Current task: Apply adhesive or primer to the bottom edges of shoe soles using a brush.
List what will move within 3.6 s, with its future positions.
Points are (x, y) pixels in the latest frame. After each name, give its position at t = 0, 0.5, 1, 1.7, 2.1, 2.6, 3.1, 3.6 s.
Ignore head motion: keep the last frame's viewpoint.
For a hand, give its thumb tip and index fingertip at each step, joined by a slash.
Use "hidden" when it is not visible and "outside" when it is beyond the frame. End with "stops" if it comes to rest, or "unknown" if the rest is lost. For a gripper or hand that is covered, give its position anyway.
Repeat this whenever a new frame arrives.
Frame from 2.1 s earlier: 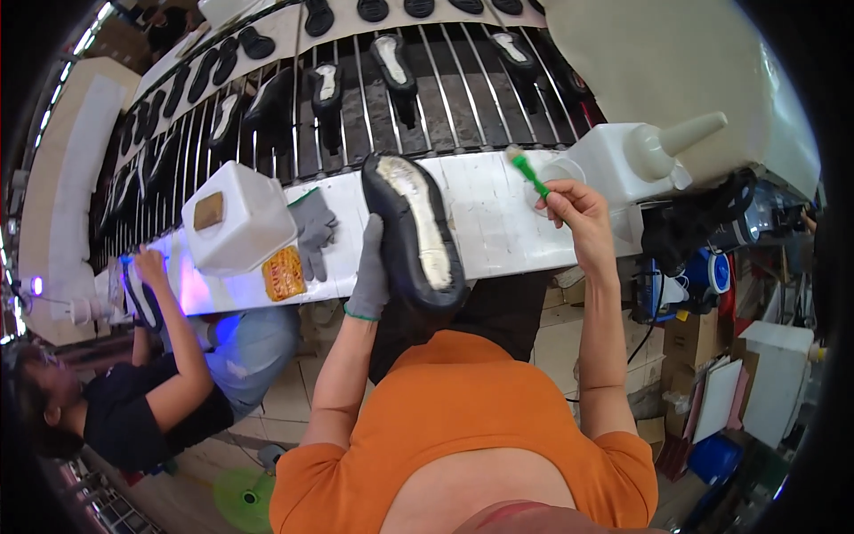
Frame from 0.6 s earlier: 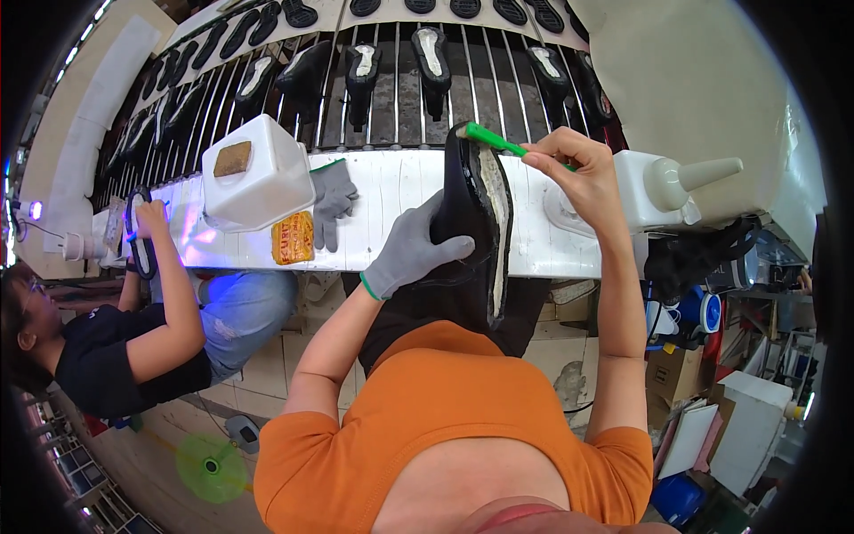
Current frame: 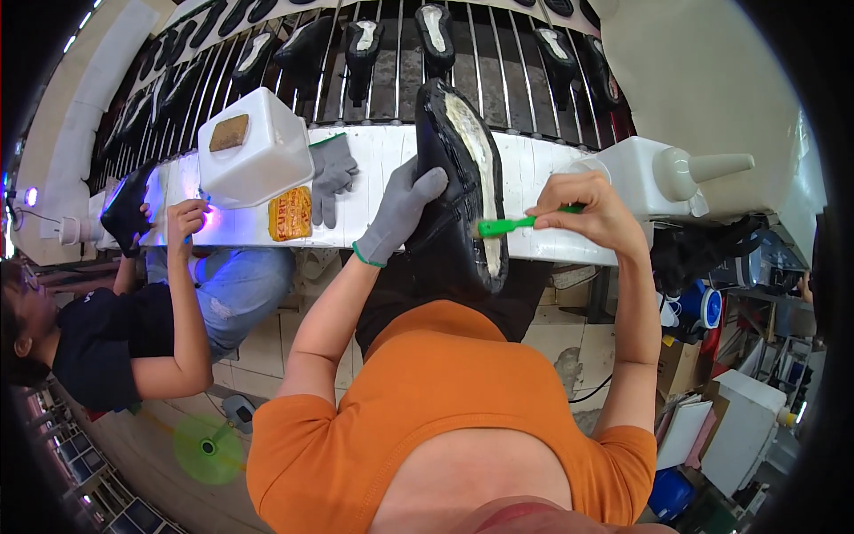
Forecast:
black boot with white underside: (458, 191) (457, 187) (468, 208) (469, 261) (465, 258) (456, 200) (351, 84) (403, 130)
green brush: (527, 222) (520, 197) (528, 237) (518, 208) (528, 213) (530, 119) (611, 122) (521, 52)
left hand: (442, 171)/(451, 166) (436, 155)/(447, 157) (452, 159)/(475, 175) (515, 264)/(521, 266) (504, 243)/(513, 254) (466, 159)/(500, 183) (362, 120)/(351, 83) (416, 153)/(381, 136)
right hand: (538, 229)/(543, 222) (534, 200)/(538, 195) (541, 239)/(542, 229) (532, 215)/(526, 197) (539, 218)/(533, 201) (548, 133)/(548, 140) (604, 139)/(590, 132) (533, 76)/(532, 61)

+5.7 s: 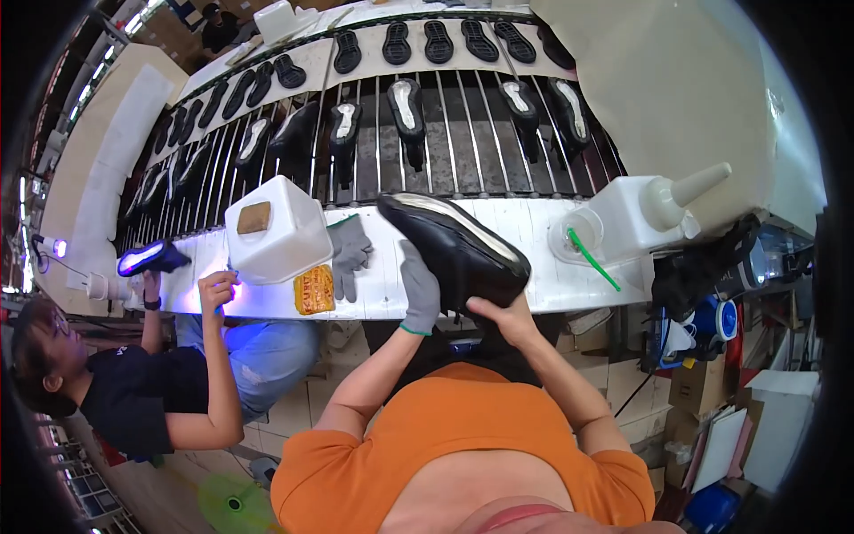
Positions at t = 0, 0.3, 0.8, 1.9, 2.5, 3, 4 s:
black boot with white underside: (458, 251) (497, 199) (470, 128) (454, 122) stops
left hand: (403, 245)/(420, 233) (437, 267)/(448, 258) (448, 293)/(450, 284) (457, 287)/(452, 290) (453, 288)/(448, 292) stops
right hand: (474, 309)/(483, 263) (504, 229)/(508, 211) (462, 156)/(475, 145) (637, 486)/(538, 357) (512, 505)/(324, 512) outside outside

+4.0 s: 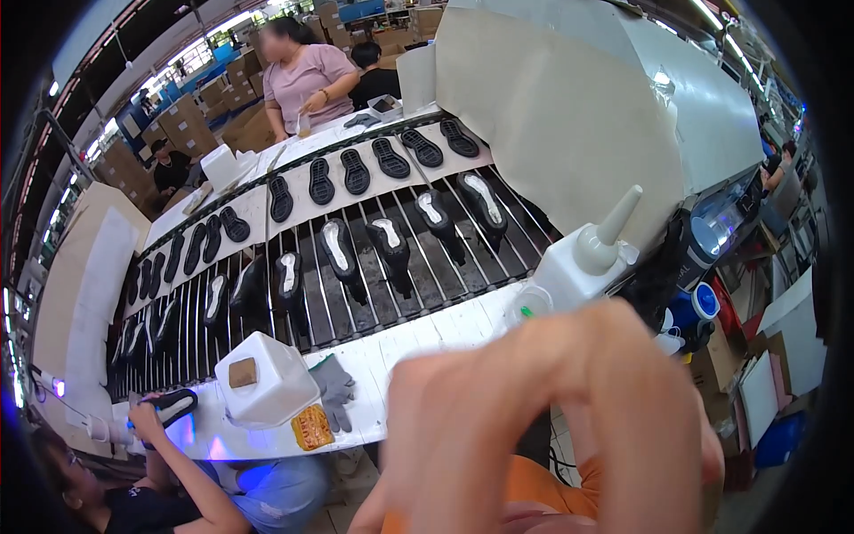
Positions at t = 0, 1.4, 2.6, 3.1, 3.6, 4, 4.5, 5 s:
left hand: (428, 404)/(424, 405) (432, 388)/(426, 394) (429, 351)/(422, 359) stops
right hand: outside (489, 378)/(500, 396) (462, 421)/(462, 417) (465, 411)/(464, 410) stops

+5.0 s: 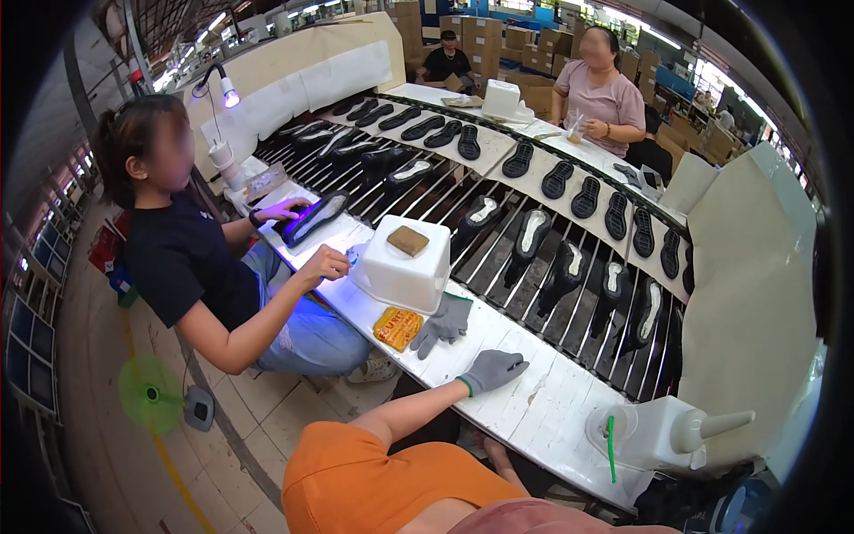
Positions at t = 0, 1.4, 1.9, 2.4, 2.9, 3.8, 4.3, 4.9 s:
left hand: (526, 366)/(516, 366) (520, 366)/(509, 368) (519, 365)/(510, 369) (520, 365)/(512, 369) (522, 366)/(514, 370) (410, 379)/(557, 408) (387, 417)/(517, 442) (393, 408)/(481, 419)
right hand: (480, 430)/(473, 434) (464, 448)/(466, 447) (459, 447)/(462, 449) (464, 450)/(465, 451) (468, 449)/(471, 449) (472, 456)/(474, 455) stops

